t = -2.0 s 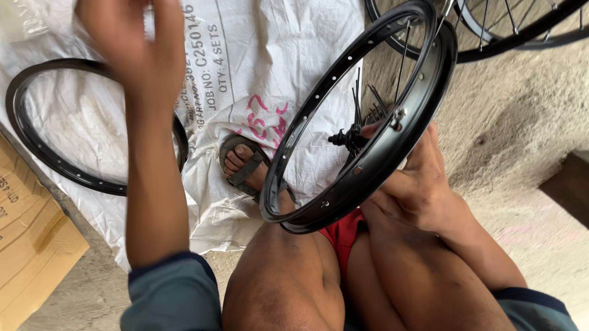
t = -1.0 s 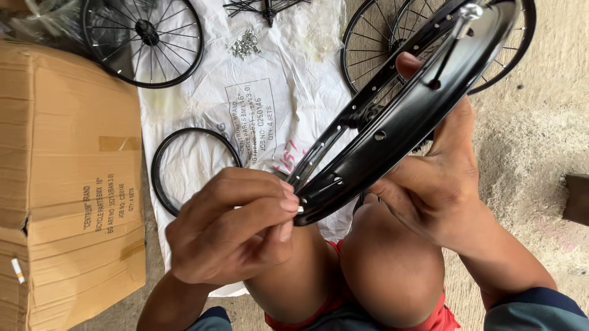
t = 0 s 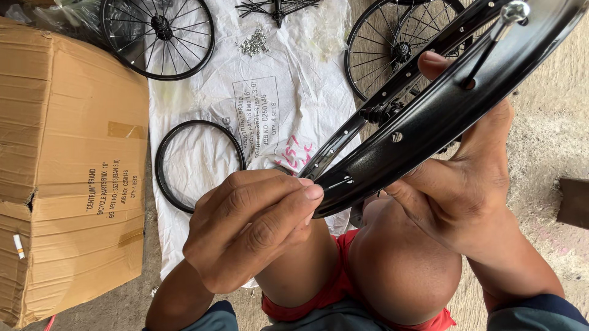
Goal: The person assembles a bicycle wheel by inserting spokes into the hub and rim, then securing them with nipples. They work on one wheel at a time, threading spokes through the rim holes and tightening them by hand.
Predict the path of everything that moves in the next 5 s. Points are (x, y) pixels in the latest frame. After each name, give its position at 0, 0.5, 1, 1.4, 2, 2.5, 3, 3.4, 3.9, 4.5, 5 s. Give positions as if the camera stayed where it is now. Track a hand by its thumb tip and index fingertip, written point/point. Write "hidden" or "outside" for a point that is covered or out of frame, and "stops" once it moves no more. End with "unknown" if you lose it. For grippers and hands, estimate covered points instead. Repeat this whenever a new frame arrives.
black bicycle wheel with hub and loose spokes: (433, 106) (432, 104) (433, 106) (430, 108) (426, 107) (426, 108) (423, 107) (422, 106) (410, 105) (403, 98) (336, 80)
silver spoke nipple: (312, 178) (318, 186) (313, 189) (310, 191) (306, 188) (302, 188) (302, 188) (304, 185) (295, 184) (292, 179) (249, 137)
left hand: (318, 204)/(314, 187) (322, 201)/(313, 175) (320, 208)/(319, 177) (313, 217)/(292, 183) (315, 205)/(297, 170) (306, 200)/(294, 170) (309, 201)/(293, 172) (301, 195)/(290, 171) (294, 193)/(282, 172) (280, 193)/(269, 166) (293, 157)/(280, 151)
right hand: (365, 178)/(373, 148) (367, 176)/(374, 148) (367, 178)/(373, 151) (367, 174)/(371, 149) (364, 171)/(369, 151) (361, 176)/(367, 152) (358, 177)/(362, 151) (357, 174)/(361, 147) (347, 175)/(350, 147) (337, 173)/(342, 141) (301, 135)/(307, 110)

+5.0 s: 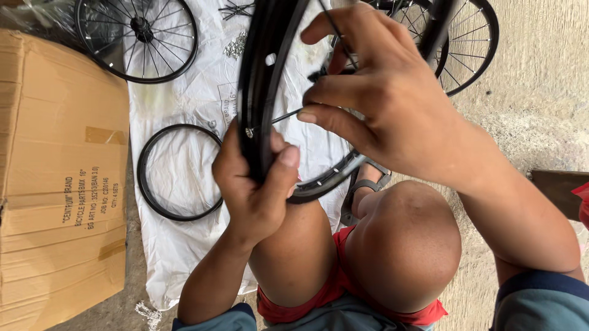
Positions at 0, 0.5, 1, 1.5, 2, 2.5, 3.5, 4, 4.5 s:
black bicycle wheel with hub and loose spokes: (336, 74) (330, 59) (312, 69) (289, 65) (280, 74) (289, 87) (279, 91) (261, 107) (252, 117)
silver spoke nipple: (249, 132) (226, 138) (214, 152) (230, 168) (222, 162) (200, 176) (150, 208) (154, 195) (140, 226)
left hand: (293, 152)/(279, 146) (274, 156)/(259, 154) (276, 178)/(254, 166) (296, 183)/(270, 171) (278, 176)/(253, 168) (223, 190)/(215, 189) (227, 218)/(217, 200) (228, 222)/(271, 207) (235, 243)/(269, 234)
right hand: (304, 128)/(310, 103) (305, 105)/(303, 89) (348, 119)/(344, 101) (316, 120)/(311, 92) (299, 117)/(292, 120) (306, 145)/(301, 138) (284, 165)/(284, 151) (278, 169)/(270, 159) (271, 172)/(259, 165)

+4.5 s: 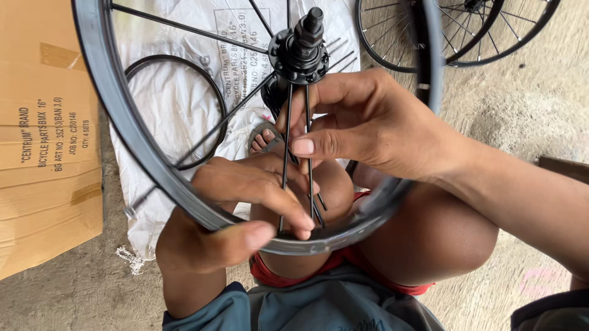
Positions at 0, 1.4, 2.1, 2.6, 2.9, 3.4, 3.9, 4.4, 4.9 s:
black bicycle wheel with hub and loose spokes: (290, 69) (284, 93) (282, 120) (276, 135) (273, 135) (265, 147) (316, 117) (403, 61) (480, 41)
silver spoke nipple: (130, 211) (129, 258) (140, 188) (155, 154) (163, 140) (195, 87) (253, 5) outside outside
left hand: (259, 240)/(298, 227) (271, 271)/(288, 239) (223, 250)/(260, 212) (215, 223)/(262, 187) (232, 208)/(277, 167) (264, 156)/(302, 141) (320, 58)/(359, 76) (178, 11)/(198, 21) outside
right hand: (304, 148)/(287, 136) (338, 197)/(341, 168) (345, 203)/(329, 190) (310, 256)/(304, 234) (293, 229)/(265, 201) (313, 194)/(303, 189) (352, 134)/(345, 118) (466, 41)/(460, 42) (575, 45)/(545, 45)

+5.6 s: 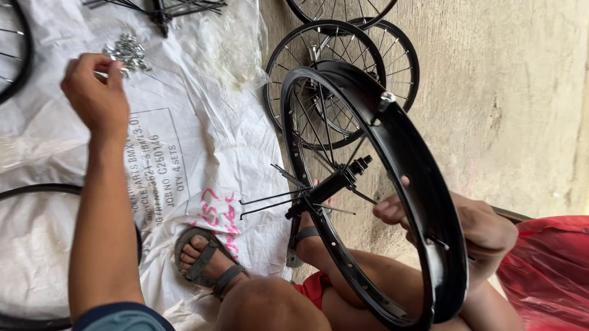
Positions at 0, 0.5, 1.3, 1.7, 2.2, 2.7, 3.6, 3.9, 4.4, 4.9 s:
black bicycle wheel with hub and loose spokes: (368, 193) (343, 303) outside outside outside outside outside outside outside outside
silver spoke nipple: (387, 98) (288, 217) outside outside outside outside outside outside outside outside
left hand: (120, 62)/(114, 63) outside outside outside outside outside outside outside outside outside
right hand: (424, 243)/(407, 219) (376, 323)/(367, 315) outside outside outside outside outside outside outside outside

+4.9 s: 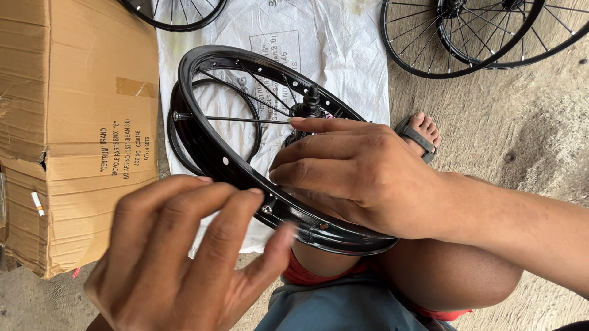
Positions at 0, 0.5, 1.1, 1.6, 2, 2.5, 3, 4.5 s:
black bicycle wheel with hub and loose spokes: (287, 145) (287, 146) (286, 146) (283, 145) (279, 132) (287, 139) stops
silver spoke nipple: (267, 209) (271, 211) (271, 211) (268, 211) (247, 218) (271, 206) (271, 209) hidden
left hand: (273, 216)/(255, 192) (274, 221)/(258, 198) (273, 229)/(249, 205) (272, 224)/(257, 199) (248, 239)/(239, 206) (282, 207)/(261, 184) (276, 225)/(254, 201) (264, 230)/(254, 207)
right hand: (295, 205)/(280, 177) (293, 205)/(276, 179) (296, 206)/(279, 180) (290, 203)/(274, 178) (288, 194)/(278, 173) (292, 201)/(280, 172) (294, 205)/(278, 176) (289, 208)/(279, 181)

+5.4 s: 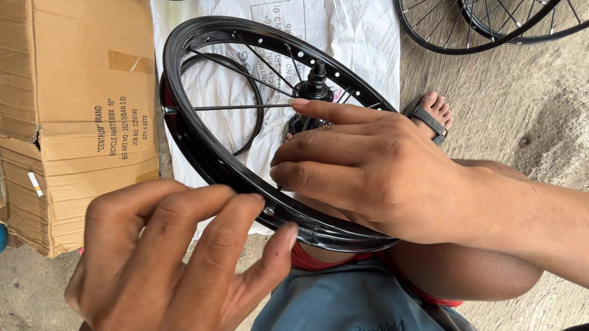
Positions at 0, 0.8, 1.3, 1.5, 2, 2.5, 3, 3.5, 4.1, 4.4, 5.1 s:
black bicycle wheel with hub and loose spokes: (290, 129) (286, 131) (295, 107) (309, 77) (330, 67) (356, 51) (505, 4) (398, 0) (390, 79) (398, 97) (365, 124)
left hand: (272, 216)/(256, 195) (263, 229)/(232, 208) (213, 207)/(225, 175) (204, 231)/(220, 175) (222, 205)/(222, 175) (237, 148)/(255, 148) (382, 81)/(430, 104) (288, 129)/(297, 144) (283, 148)/(301, 147) (261, 176)/(250, 176) (369, 107)/(349, 93)
right hand: (297, 202)/(281, 172) (294, 205)/(279, 176) (283, 223)/(280, 204) (283, 233)/(286, 212) (302, 231)/(287, 206) (378, 183)/(384, 164) outside (475, 133)/(459, 128) (424, 177)/(447, 188) (412, 207)/(440, 211) (403, 221)/(411, 211)

